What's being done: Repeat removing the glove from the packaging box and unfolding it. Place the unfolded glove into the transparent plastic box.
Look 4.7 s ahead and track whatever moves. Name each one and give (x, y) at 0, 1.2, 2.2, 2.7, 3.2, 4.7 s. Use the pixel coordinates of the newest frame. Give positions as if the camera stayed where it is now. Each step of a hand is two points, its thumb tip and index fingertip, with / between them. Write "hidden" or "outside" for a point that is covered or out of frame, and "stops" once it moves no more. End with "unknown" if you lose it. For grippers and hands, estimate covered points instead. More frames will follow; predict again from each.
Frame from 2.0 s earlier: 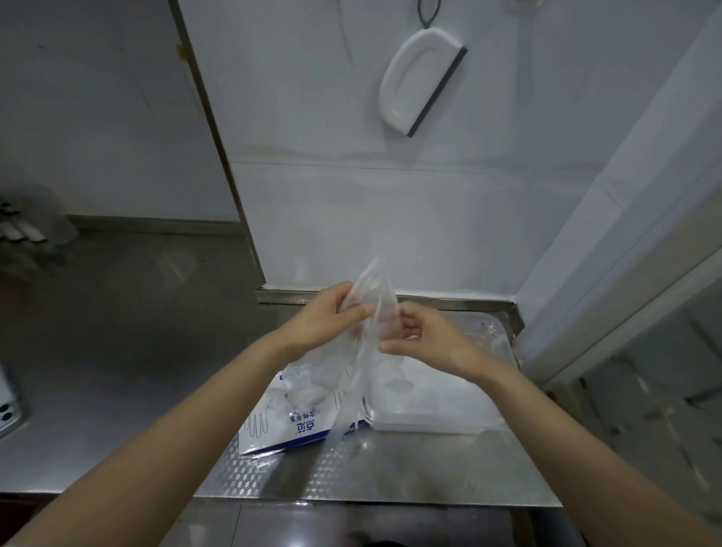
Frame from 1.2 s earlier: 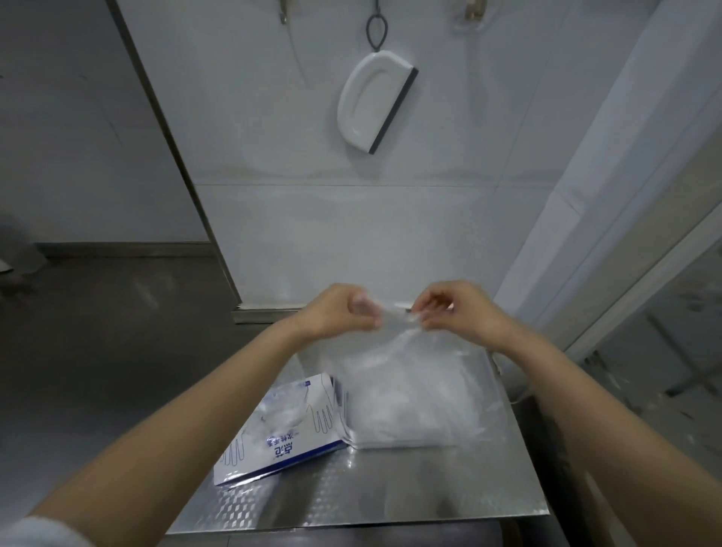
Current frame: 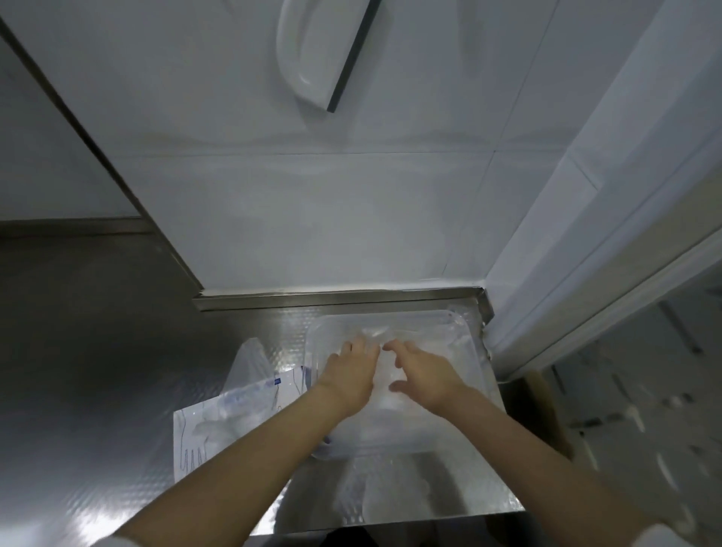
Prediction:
white and blue glove box: (237, 426) (247, 435) (249, 431) (253, 416) (176, 453) (176, 453)
clear plastic glove: (250, 367) (250, 367) (241, 378) (270, 347) (293, 409) (351, 398)
left hand: (366, 376)/(375, 345) (221, 423)/(228, 385) (225, 470)/(225, 409) (221, 445)/(227, 397) (262, 374)/(265, 381) (287, 368)/(265, 338)
right hand: (387, 381)/(382, 344) (250, 439)/(223, 403) (251, 384)/(255, 389) (308, 305)/(309, 312) (288, 345)/(304, 318) (394, 335)/(389, 364)

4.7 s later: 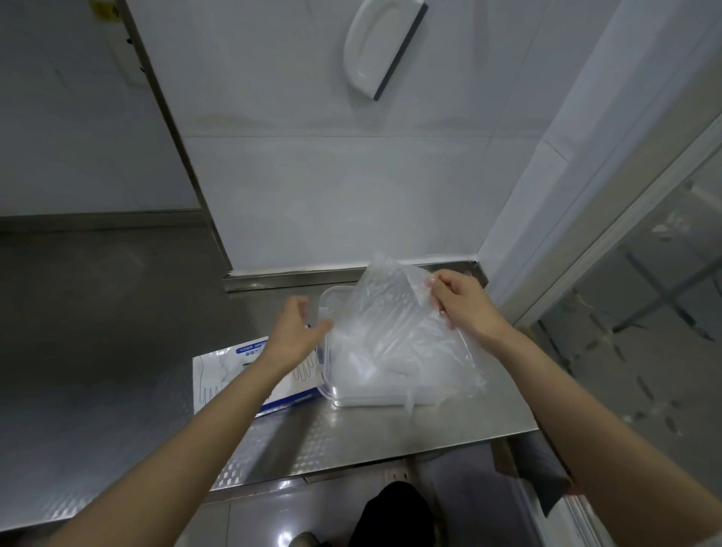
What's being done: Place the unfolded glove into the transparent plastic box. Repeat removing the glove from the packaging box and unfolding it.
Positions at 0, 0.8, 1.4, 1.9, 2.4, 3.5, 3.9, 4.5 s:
clear plastic glove: (395, 333) (393, 344) (393, 293) (379, 335) (382, 354) hidden hidden hidden
left hand: (335, 317)/(308, 297) (384, 293)/(375, 299) (353, 290)/(375, 264) (339, 339)/(352, 343) (355, 374)/(365, 345) (248, 392)/(248, 352) (250, 406)/(244, 355) (249, 408)/(243, 354)
right hand: (429, 276)/(431, 295) (387, 308)/(393, 275) (427, 291)/(417, 290) (372, 367)/(368, 359) (396, 371)/(386, 343) (269, 372)/(254, 340) (264, 367)/(263, 362) (260, 372)/(256, 370)

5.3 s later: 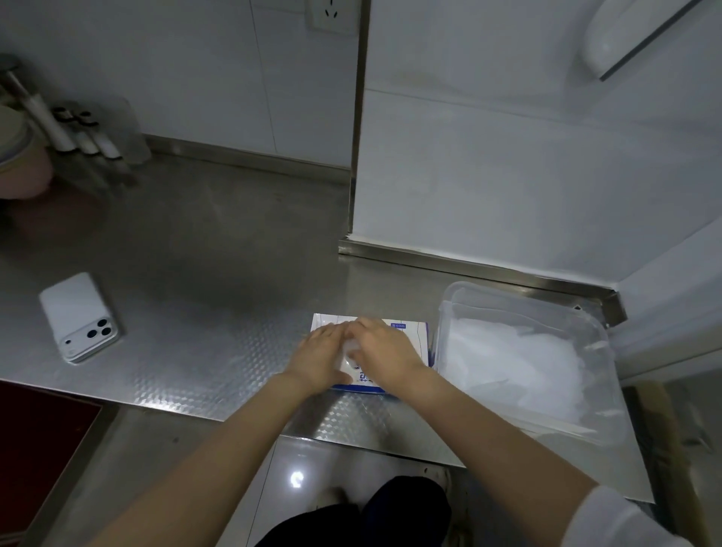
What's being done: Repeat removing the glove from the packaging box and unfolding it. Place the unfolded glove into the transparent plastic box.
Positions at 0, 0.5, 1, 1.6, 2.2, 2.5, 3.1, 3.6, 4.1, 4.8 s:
white and blue glove box: (367, 353) (368, 355) (369, 352) (370, 351) (370, 351) (370, 351) (381, 356) stops
clear plastic glove: hidden (362, 341) (365, 339) (363, 336) (364, 338) (354, 330) (381, 329) (383, 333) (382, 333) (395, 321)
left hand: (350, 376)/(350, 322) (351, 377)/(351, 318) (349, 381)/(352, 317) (343, 333)/(346, 339) (358, 342)/(358, 351) (354, 338)/(351, 317) (366, 346)/(361, 322) (369, 330)/(371, 304) (371, 314)/(367, 323) (379, 312)/(380, 320)
right hand: (356, 345)/(347, 325) (384, 348)/(381, 337) (393, 328)/(384, 323) (379, 342)/(374, 326) (361, 313)/(370, 324) (359, 320)/(361, 330) (406, 289)/(391, 292) (394, 297)/(389, 303) (419, 294)/(412, 305) (407, 316)/(402, 320)

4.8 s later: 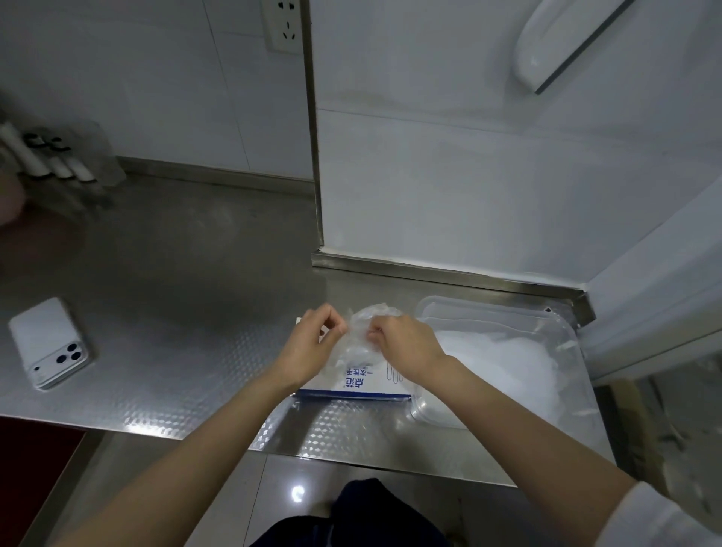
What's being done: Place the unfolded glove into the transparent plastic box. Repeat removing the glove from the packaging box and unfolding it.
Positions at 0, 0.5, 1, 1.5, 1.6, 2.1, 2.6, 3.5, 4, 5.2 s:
white and blue glove box: (354, 363) (354, 363) (360, 379) (366, 371) (365, 371) (373, 375) (373, 375) (363, 379) (346, 374) (381, 378)
clear plastic glove: (361, 333) (363, 328) (362, 336) (361, 331) (361, 330) (373, 331) (367, 330) (368, 326) (396, 299) (443, 328)
left hand: (344, 324)/(344, 333) (351, 341)/(351, 342) (357, 351)/(347, 345) (348, 350)/(338, 337) (346, 348)/(338, 333) (366, 341)/(362, 339) (366, 330)/(375, 331) (367, 350)/(354, 357) (338, 344)/(335, 349) (470, 282)/(474, 281)
right hand: (373, 327)/(370, 331) (349, 341)/(352, 341) (370, 337)/(361, 340) (385, 320)/(382, 327) (388, 320)/(384, 327) (392, 324)/(390, 319) (379, 332)/(375, 323) (380, 311)/(383, 321) (439, 243)/(435, 255) (486, 323)/(490, 303)

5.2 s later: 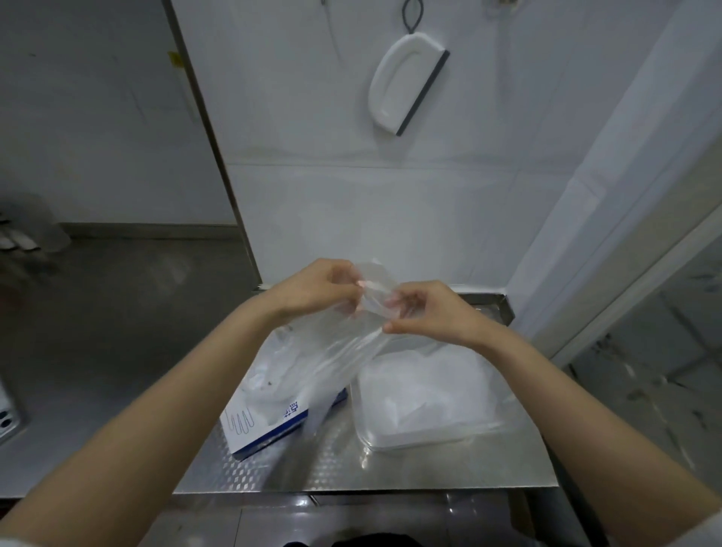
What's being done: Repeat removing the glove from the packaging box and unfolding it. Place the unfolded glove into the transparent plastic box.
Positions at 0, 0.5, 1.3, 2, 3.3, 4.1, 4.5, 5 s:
white and blue glove box: (279, 404) (279, 404) (279, 404) (279, 404) (279, 404) (295, 385) stops
clear plastic glove: (344, 338) (385, 330) (417, 364) (413, 387) hidden hidden hidden hidden
clear plastic glove: (274, 363) (274, 363) (274, 363) (274, 363) (299, 342) (314, 327) (348, 331) (373, 336)
left hand: (363, 294)/(365, 293) (366, 266)/(368, 271) (371, 383)/(374, 386) (390, 410)/(398, 370) (305, 345)/(298, 350) (313, 398)/(301, 360) (323, 317)/(319, 281) (377, 299)/(383, 301)
right hand: (382, 328)/(383, 311) (407, 319)/(411, 324) (449, 376)/(420, 372) (424, 400)/(411, 371) (308, 348)/(308, 349) (358, 283)/(353, 294) (392, 281)/(395, 285) (381, 308)/(375, 290)

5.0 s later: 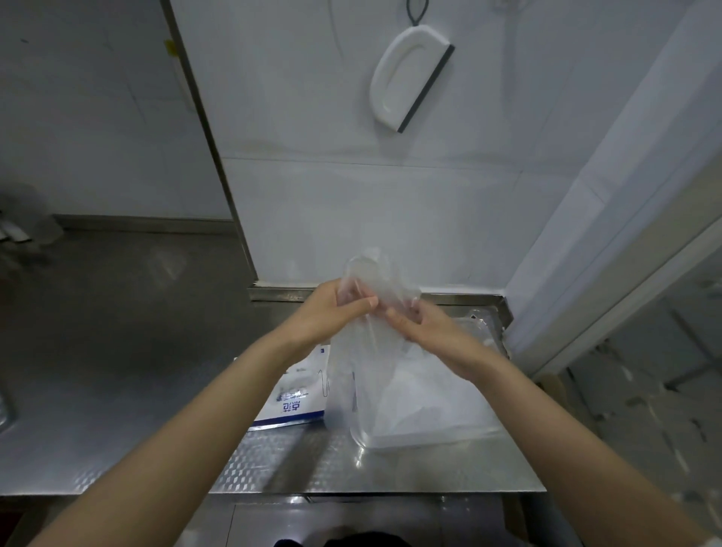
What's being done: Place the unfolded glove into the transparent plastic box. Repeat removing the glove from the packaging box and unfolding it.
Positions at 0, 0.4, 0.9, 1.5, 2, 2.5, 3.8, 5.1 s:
clear plastic glove: (370, 338) (396, 365) (421, 378) (426, 350) (416, 374) (414, 386) hidden hidden
clear plastic glove: hidden hidden hidden (293, 346) (293, 346) (293, 346) (293, 346) (298, 359)
left hand: (375, 300)/(380, 302) (340, 324)/(336, 328) (396, 297)/(394, 303) (378, 356)/(386, 364) (387, 365)/(402, 355) (375, 418)/(398, 370) (288, 375)/(295, 362) (287, 390)/(290, 365)
right hand: (378, 310)/(373, 290) (412, 307)/(423, 317) (413, 328)/(418, 318) (440, 377)/(406, 363) (418, 371)/(411, 356) (436, 410)/(422, 364) (331, 359)/(324, 330) (308, 352)/(319, 326)

